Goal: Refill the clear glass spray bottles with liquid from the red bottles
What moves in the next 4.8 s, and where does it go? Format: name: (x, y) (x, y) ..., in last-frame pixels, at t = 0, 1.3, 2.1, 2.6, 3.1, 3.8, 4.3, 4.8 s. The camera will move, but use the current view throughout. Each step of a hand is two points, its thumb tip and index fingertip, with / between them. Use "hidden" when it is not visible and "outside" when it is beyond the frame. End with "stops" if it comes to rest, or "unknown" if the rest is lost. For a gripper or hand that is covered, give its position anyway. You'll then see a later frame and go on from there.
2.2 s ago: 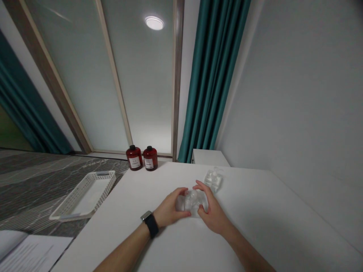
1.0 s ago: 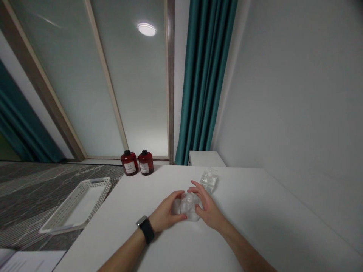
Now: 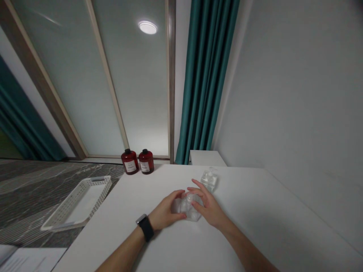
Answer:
clear square glass bottle: (190, 207) (189, 206) (188, 206) (186, 207) (185, 207) (181, 202) (171, 187) (168, 185)
left hand: (186, 217)/(185, 193) (186, 214)/(184, 192) (186, 215)/(187, 192) (183, 217)/(183, 193) (184, 217)/(184, 193) (175, 208)/(178, 188) (154, 184)/(156, 183) (142, 176)/(134, 170)
right hand: (191, 202)/(192, 180) (188, 200)/(193, 179) (188, 200)/(192, 178) (190, 203)/(189, 183) (188, 202)/(189, 183) (185, 210)/(186, 186) (173, 191)/(173, 177) (171, 189)/(172, 178)

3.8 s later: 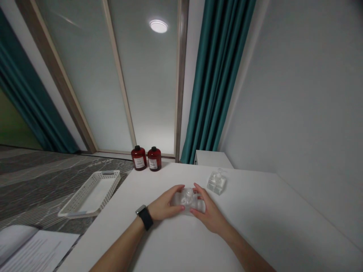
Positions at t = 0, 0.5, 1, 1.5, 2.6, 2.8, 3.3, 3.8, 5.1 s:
clear square glass bottle: (189, 201) (178, 185) (175, 183) (176, 184) (174, 177) (170, 169) stops
clear square glass bottle: (217, 183) (217, 183) (217, 183) (217, 183) (217, 183) (217, 183) (217, 183) (217, 183) (191, 208)
red bottle with black cap: (139, 159) (139, 159) (139, 159) hidden (156, 196) (155, 195) (155, 195) (176, 194) (186, 180)
clear spray pump with tube: (219, 173) (219, 173) (219, 173) (219, 173) (219, 173) (219, 173) (219, 173) (219, 173) (193, 198)
left hand: (183, 207)/(185, 187) (162, 182)/(164, 180) (150, 173)/(143, 166) unknown
right hand: (192, 210)/(193, 185) (180, 190)/(181, 176) (178, 188)/(179, 177) (178, 188)/(179, 177) (176, 182)/(176, 171) (172, 172)/(172, 163) (180, 185)/(177, 171) (225, 185)/(225, 175) (195, 218)/(201, 186)

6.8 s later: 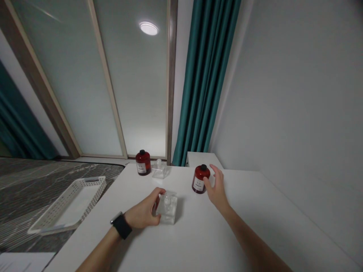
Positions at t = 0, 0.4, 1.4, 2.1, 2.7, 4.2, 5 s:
clear square glass bottle: (167, 208) (171, 207) (176, 210) (175, 209) (176, 209) (176, 210) (179, 210)
clear spray pump with tube: (167, 199) (171, 199) (177, 197) (177, 199) (176, 197) (176, 196) (179, 197)
left hand: (161, 219)/(167, 199) (164, 217)/(172, 190) (179, 204)/(180, 203) (179, 209)/(175, 194) (169, 200)/(167, 180) (167, 199)/(170, 186) (175, 221)/(177, 198)
right hand: (205, 178)/(209, 167) (190, 207)/(182, 193) (176, 222)/(176, 196) (174, 222)/(177, 194) (175, 222)/(178, 193) (175, 223)/(177, 193) (179, 207)/(182, 190)

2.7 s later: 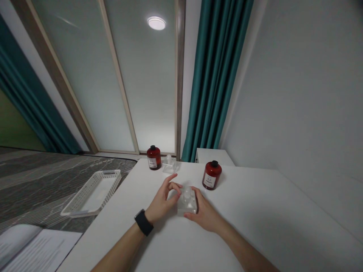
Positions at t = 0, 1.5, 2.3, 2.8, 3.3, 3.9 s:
clear spray pump with tube: (187, 192) (187, 191) (190, 192) (200, 190) (206, 188) (208, 187)
left hand: (180, 194)/(178, 175) (178, 193)/(181, 181) (186, 215)/(188, 192) (188, 217)/(189, 195) stops
right hand: (186, 216)/(188, 188) (186, 216)/(188, 188) (190, 201)/(193, 185) (199, 197)/(203, 182) (206, 191)/(212, 180) (209, 188)/(215, 179)

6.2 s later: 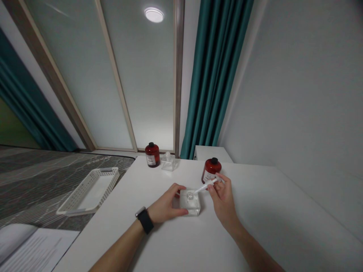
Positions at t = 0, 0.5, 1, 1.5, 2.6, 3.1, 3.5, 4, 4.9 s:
clear square glass bottle: (190, 202) (190, 202) (190, 202) (190, 201) (191, 198) (194, 199) (196, 199) (196, 200) (188, 209)
red bottle with black cap: (212, 171) (212, 171) (212, 171) (212, 171) (212, 171) (212, 171) (212, 171) (210, 171) (164, 179)
clear spray pump with tube: (208, 184) (206, 185) (215, 181) (204, 189) (224, 180) (226, 182) (224, 185) stops
left hand: (186, 212)/(188, 192) (187, 213)/(188, 191) (186, 212)/(188, 191) (186, 211)/(188, 191) (186, 210)/(189, 190) (187, 209)/(190, 190) (189, 209)/(192, 189) (191, 207)/(192, 187) (167, 180)/(164, 165)
right hand: (209, 185)/(215, 176) (209, 185)/(215, 176) (215, 182)/(219, 175) (205, 191)/(204, 190) (226, 184)/(225, 179) (228, 180)/(230, 171) (233, 174)/(234, 168) (207, 176)/(220, 161) (175, 184)/(168, 162)

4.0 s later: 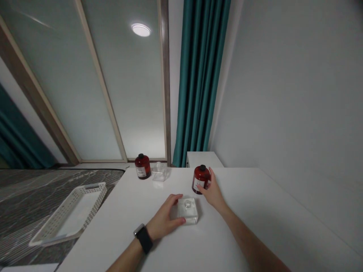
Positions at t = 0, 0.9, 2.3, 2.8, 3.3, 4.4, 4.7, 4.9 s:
clear square glass bottle: (188, 211) (178, 223) stops
red bottle with black cap: (201, 179) (156, 193) (157, 198) (158, 199) (163, 204) (165, 203) stops
left hand: (183, 219)/(184, 197) (159, 193)/(155, 178) (164, 201)/(158, 185) (169, 202)/(157, 186) (170, 207)/(165, 189) (171, 207)/(167, 189) stops
right hand: (199, 184)/(210, 168) (167, 196)/(159, 174) (159, 187)/(160, 170) (161, 189)/(160, 175) (164, 199)/(164, 175) (172, 201)/(166, 198) (173, 201)/(170, 198) (177, 206)/(169, 196)

